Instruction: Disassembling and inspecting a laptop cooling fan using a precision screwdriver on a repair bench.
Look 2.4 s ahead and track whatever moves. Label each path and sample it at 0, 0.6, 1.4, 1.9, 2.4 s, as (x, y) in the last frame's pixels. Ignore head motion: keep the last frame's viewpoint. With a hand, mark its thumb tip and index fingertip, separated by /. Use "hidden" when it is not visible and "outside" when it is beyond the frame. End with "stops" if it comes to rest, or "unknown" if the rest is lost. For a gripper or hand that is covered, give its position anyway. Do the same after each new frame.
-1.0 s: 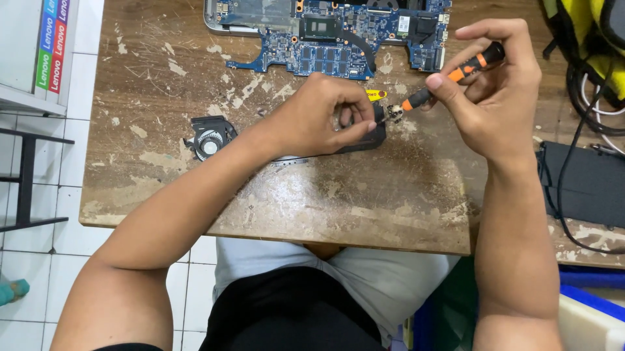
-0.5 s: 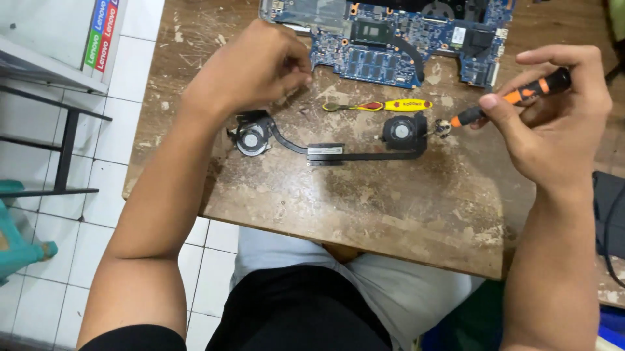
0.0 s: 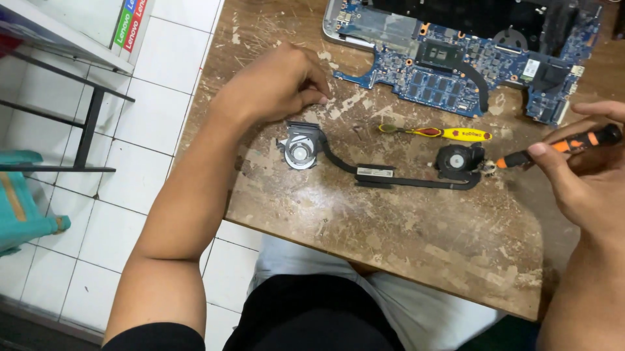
orange and black precision screwdriver: (557, 149) (556, 156) (565, 138) (547, 146) (542, 147)
left hand: (323, 104)/(324, 100) (320, 128)/(339, 106) (319, 108)/(320, 106) (317, 82)/(318, 76) (321, 100)/(320, 96)
right hand: (532, 139)/(575, 110) (538, 146)/(577, 117) (548, 139)/(542, 136) (520, 144)/(528, 139) (514, 147)/(524, 143)

